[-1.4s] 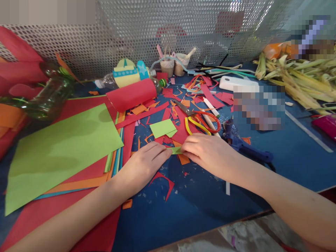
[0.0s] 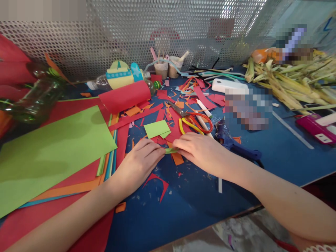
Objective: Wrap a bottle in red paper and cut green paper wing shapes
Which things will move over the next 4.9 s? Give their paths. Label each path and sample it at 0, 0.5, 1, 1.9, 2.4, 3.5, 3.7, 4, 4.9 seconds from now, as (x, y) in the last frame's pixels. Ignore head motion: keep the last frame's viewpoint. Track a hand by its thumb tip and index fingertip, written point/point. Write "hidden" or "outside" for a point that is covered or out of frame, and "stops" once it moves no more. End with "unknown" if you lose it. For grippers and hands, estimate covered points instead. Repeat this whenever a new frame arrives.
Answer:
narrow folded green paper strip: (171, 150) (170, 150) (170, 151) (169, 154) (168, 154) (156, 148) (156, 149) (156, 150) (157, 157)
left hand: (163, 156)/(167, 154) (163, 154)/(167, 152) (165, 154)/(166, 153) (162, 160)/(167, 155) (164, 160)/(168, 159) (158, 149)/(155, 143) (161, 151)/(161, 151) (161, 152)/(162, 152) (159, 156)/(159, 156)
right hand: (180, 150)/(175, 151) (179, 150)/(179, 154) (178, 151)/(178, 153) (175, 154)/(173, 153) (175, 154)/(174, 154) (168, 154)/(169, 154) (167, 154)/(169, 154) (165, 156)/(168, 154) (176, 153)/(176, 152)

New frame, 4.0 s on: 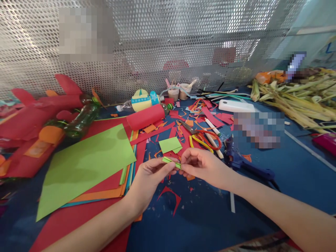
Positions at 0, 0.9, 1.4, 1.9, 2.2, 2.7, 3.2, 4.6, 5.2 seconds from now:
narrow folded green paper strip: (172, 162) (173, 168) (173, 166) (175, 167) (175, 168) (179, 174) stops
blue hot glue gun: (243, 163) (243, 163) (243, 163) (241, 162) (266, 179) (215, 200) (206, 201) (211, 195) (214, 195)
left hand: (176, 164)/(177, 164) (175, 167)/(175, 168) (175, 165)/(173, 167) (176, 166)/(174, 167) (177, 168)/(177, 168) (182, 175)/(181, 175) (180, 174)/(183, 170) (180, 174)/(184, 164) (180, 173)/(184, 164)
right hand: (179, 168)/(182, 167) (189, 166)/(189, 165) (238, 164)/(241, 160) (247, 168)/(243, 157) (251, 177)/(253, 168) (209, 204)/(201, 183) (200, 202)/(195, 188) (203, 200)/(202, 196) (207, 202)/(209, 202)

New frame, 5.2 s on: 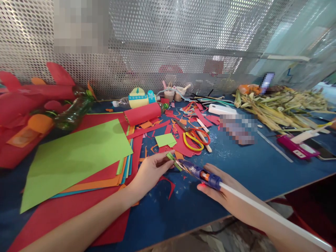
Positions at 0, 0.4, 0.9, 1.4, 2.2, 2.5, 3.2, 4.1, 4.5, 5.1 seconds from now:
narrow folded green paper strip: (175, 162) (174, 160) (173, 158) (172, 156) (170, 154) (170, 154) (169, 155) (171, 156) (177, 155) (170, 161)
blue hot glue gun: (204, 175) (207, 178) (210, 179) (235, 165) (229, 158) stops
left hand: (175, 162)/(179, 155) (174, 161)/(175, 159) (174, 158)/(173, 156) (175, 156)/(172, 157) (170, 153)/(170, 146) (169, 155)/(170, 149) (171, 156)/(168, 155) (168, 158)/(167, 155) (165, 158)/(166, 158) (170, 165)/(174, 164)
right hand: (199, 183)/(200, 185) (201, 184)/(202, 186) (206, 187)/(206, 188) (229, 171)/(227, 168) (172, 167)/(175, 152) (175, 164)/(178, 159) (178, 160)/(179, 160) (181, 156)/(180, 157) (180, 158)/(177, 155) (179, 161)/(176, 160)

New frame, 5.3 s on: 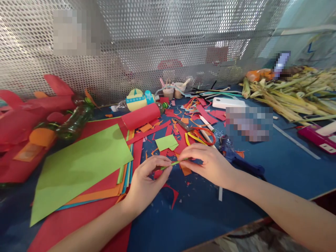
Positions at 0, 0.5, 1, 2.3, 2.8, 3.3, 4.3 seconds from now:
narrow folded green paper strip: (172, 164) (171, 165) (163, 151) (158, 147) (160, 149) (160, 146) (157, 155)
scissors with yellow and red handles: (194, 134) (194, 134) (193, 135) (185, 162) (186, 164) (184, 164) (192, 135)
left hand: (168, 169)/(171, 168) (172, 168)/(177, 165) (162, 154)/(162, 154) (156, 153)/(159, 158) (158, 154)/(159, 161) (160, 153)/(159, 157) (160, 153)/(157, 149)
right hand: (181, 162)/(179, 163) (180, 163)/(178, 166) (196, 142)/(197, 136) (176, 178)/(187, 161) (174, 181)/(185, 163) (170, 183)/(183, 163) (193, 140)/(194, 134)

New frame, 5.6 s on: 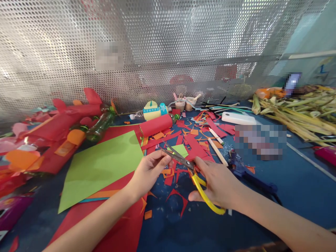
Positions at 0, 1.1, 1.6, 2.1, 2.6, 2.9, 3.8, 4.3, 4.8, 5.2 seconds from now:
narrow folded green paper strip: (169, 152) (178, 161) (181, 159) (193, 145) (192, 148) stops
scissors with yellow and red handles: (194, 172) (205, 143) (207, 142) (207, 142) (204, 144) (204, 144) (199, 161) (193, 171) stops
small green paper rectangle: (179, 150) (179, 150) (179, 150) (177, 152) (177, 154) (175, 151) (160, 142) (165, 144) stops
left hand: (173, 156)/(173, 165) (175, 157)/(171, 156) (176, 162)/(173, 158) (173, 158)/(174, 157) (166, 156)/(168, 155) (166, 151)/(165, 152) (155, 143)/(151, 145) (157, 146)/(156, 147) (157, 148)/(157, 149) (159, 149)/(157, 150)
right hand: (185, 192)/(193, 170) (206, 146)/(209, 143) (189, 160)/(187, 160) (200, 148)/(197, 148) (204, 147)/(205, 146) (207, 149)/(212, 145) (199, 173)/(198, 175) (190, 197)/(184, 177) (195, 201)/(184, 175) (192, 196)/(188, 181)

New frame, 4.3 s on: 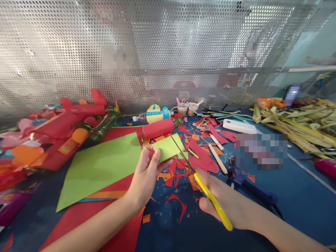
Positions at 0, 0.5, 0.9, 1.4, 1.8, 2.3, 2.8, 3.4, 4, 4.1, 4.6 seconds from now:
scissors with yellow and red handles: (195, 175) (195, 176) (196, 176) (195, 176) (193, 176) (194, 170) (204, 149) (207, 149) stops
small green paper rectangle: (168, 147) (169, 148) (169, 148) (167, 150) (166, 150) (168, 152) (179, 166) (180, 178) (183, 177) stops
left hand: (160, 149)/(159, 150) (160, 150)/(160, 152) (162, 151)/(160, 153) (162, 151)/(160, 153) (162, 151)/(160, 154) (164, 152)/(161, 156) (177, 165)/(172, 161) (181, 183)/(180, 179) (178, 184)/(180, 186) (178, 183)/(181, 186) (180, 187)/(180, 189)
right hand: (191, 201)/(185, 181) (197, 205)/(185, 179) (194, 201)/(189, 185) (197, 195)/(202, 192) (192, 189)/(197, 190) (185, 179)/(196, 183) (205, 151)/(204, 149) (188, 185)/(188, 187) (190, 183)/(189, 186) (189, 183)/(187, 185) (187, 187)/(186, 186)

